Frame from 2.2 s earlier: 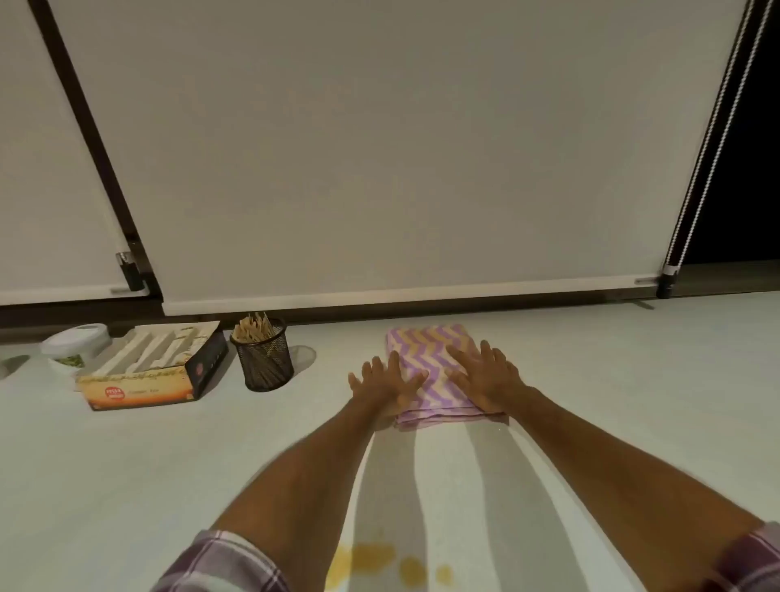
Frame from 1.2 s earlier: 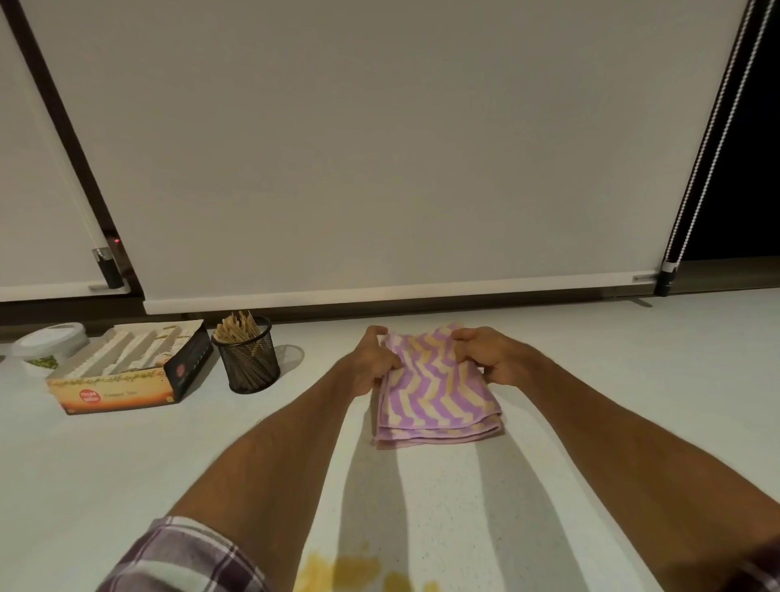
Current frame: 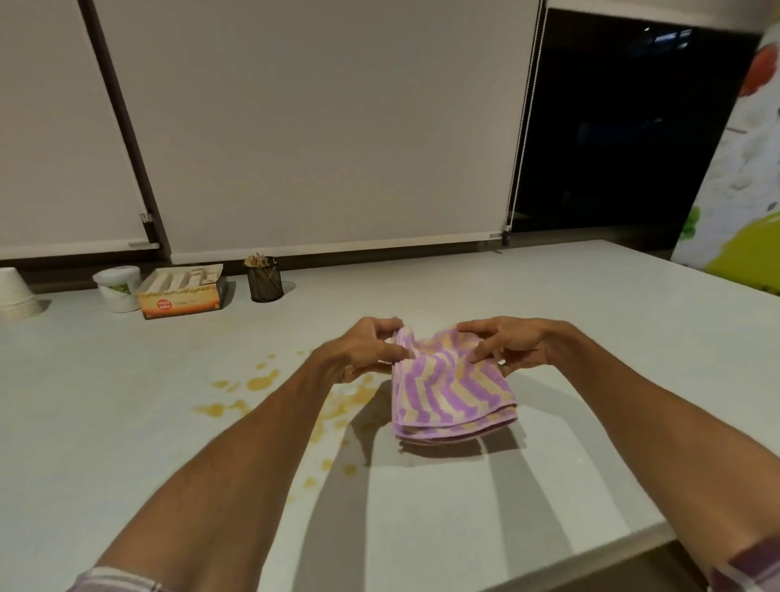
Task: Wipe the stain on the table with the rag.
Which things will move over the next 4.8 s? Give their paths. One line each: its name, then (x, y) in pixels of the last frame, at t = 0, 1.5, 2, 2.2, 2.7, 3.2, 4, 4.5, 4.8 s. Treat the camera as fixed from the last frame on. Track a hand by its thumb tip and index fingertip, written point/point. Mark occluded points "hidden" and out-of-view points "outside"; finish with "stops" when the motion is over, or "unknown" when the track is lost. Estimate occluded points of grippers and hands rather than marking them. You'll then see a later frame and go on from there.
purple and yellow zigzag rag: (448, 383) (452, 384) (450, 367) (417, 362) (389, 341) (343, 336) (244, 377) (214, 417) (213, 439)
left hand: (412, 355)/(404, 327) (182, 411)/(171, 385) (156, 423)/(148, 400) (156, 421)/(147, 399) (154, 421)/(148, 398) (155, 418)/(148, 395) (153, 420)/(145, 396) (132, 429)/(135, 409) (123, 448)/(125, 423)
right hand: (469, 361)/(453, 335) (422, 353)/(431, 344) (412, 360)/(425, 346) (379, 358)/(389, 340) (349, 341)/(359, 325) (304, 336)/(314, 322) (201, 380)/(210, 360) (160, 425)/(178, 391) (152, 441)/(176, 400)

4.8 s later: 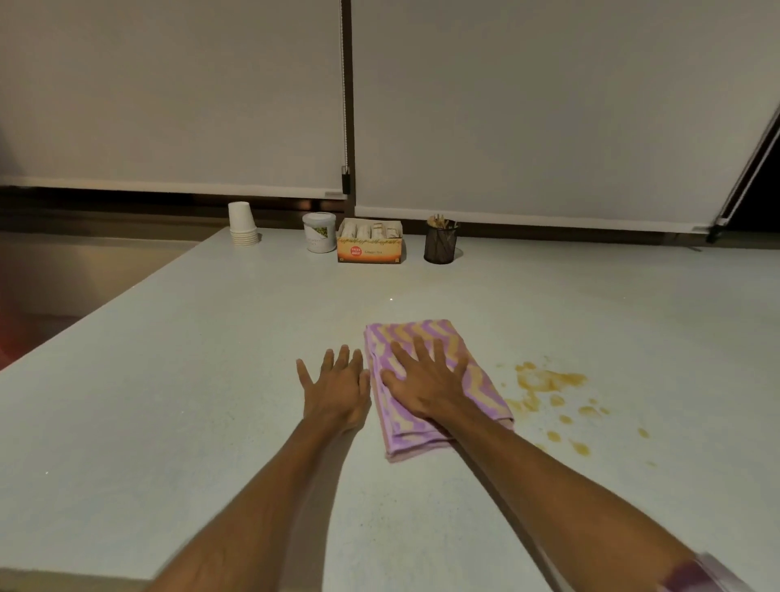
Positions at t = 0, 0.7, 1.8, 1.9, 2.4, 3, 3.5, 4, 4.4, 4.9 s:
purple and yellow zigzag rag: (429, 381) (462, 446) (630, 497) (667, 491) (639, 411) (579, 397) (499, 362) (510, 387) (460, 421) (675, 463)
left hand: (363, 369)/(356, 348) (370, 378)/(360, 362) (383, 386)/(359, 361) (383, 386)/(359, 362) (382, 384)/(358, 359) (383, 381)/(358, 355) (384, 381)/(359, 356) (386, 381)/(360, 356) (377, 382)/(360, 358) (377, 386)/(361, 360)
right hand: (384, 369)/(395, 338) (404, 439)/(414, 391) (572, 467)/(566, 416) (608, 453)/(605, 410) (587, 389)/(591, 363) (535, 378)/(532, 352) (457, 349)/(461, 327) (467, 366)/(470, 343) (416, 406)/(424, 373) (622, 429)/(627, 395)

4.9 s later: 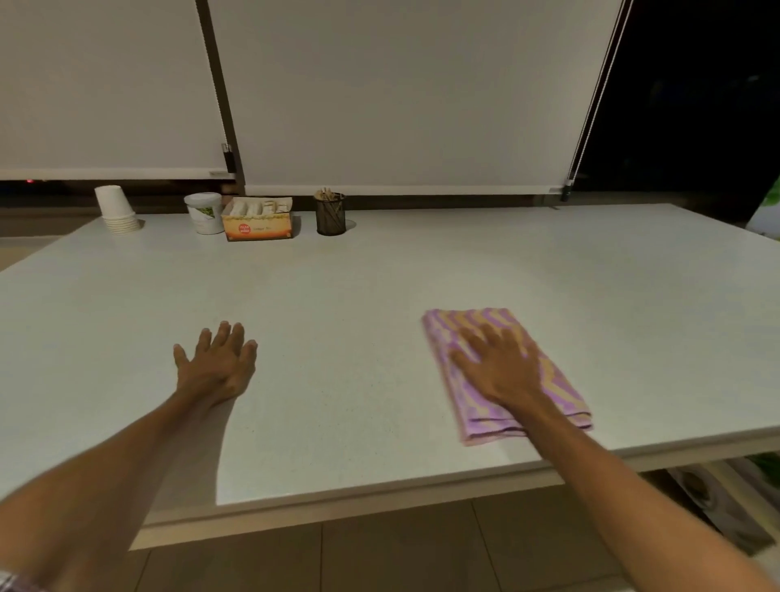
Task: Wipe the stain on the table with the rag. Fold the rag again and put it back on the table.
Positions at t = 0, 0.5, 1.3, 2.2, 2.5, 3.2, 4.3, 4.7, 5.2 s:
purple and yellow zigzag rag: (497, 369) (462, 333) (361, 318) (403, 327) (403, 326) (405, 330) (401, 294) (400, 247) (404, 225)
left hand: (250, 344)/(237, 325) (252, 343)/(238, 322) (251, 340)/(238, 322) (307, 320)/(297, 318) (360, 301)/(350, 308) (377, 306)/(362, 308) (375, 279)/(372, 256) (379, 234)/(379, 212) (384, 216)/(383, 200)
right hand: (458, 348)/(467, 323) (423, 318)/(432, 301) (317, 308)/(326, 290) (360, 297)/(378, 290) (420, 296)/(421, 287) (426, 315)/(421, 292) (430, 284)/(424, 257) (423, 240)/(415, 215) (424, 219)/(419, 202)

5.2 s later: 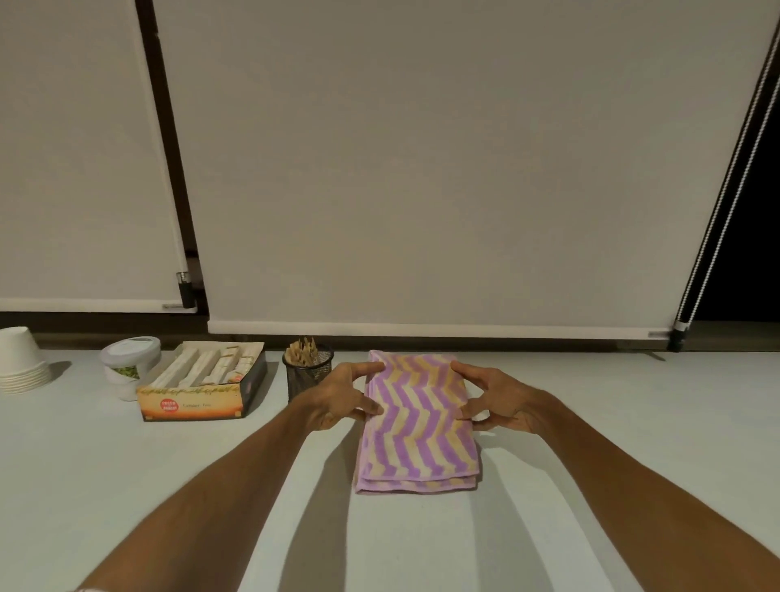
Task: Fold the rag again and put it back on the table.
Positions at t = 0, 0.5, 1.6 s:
purple and yellow zigzag rag: (418, 420) (446, 405) (467, 407)
left hand: (382, 407)/(386, 370) (412, 398)/(410, 367) (455, 399)/(432, 374)
right hand: (452, 414)/(444, 375) (479, 401)/(467, 368) (478, 379)/(479, 375)

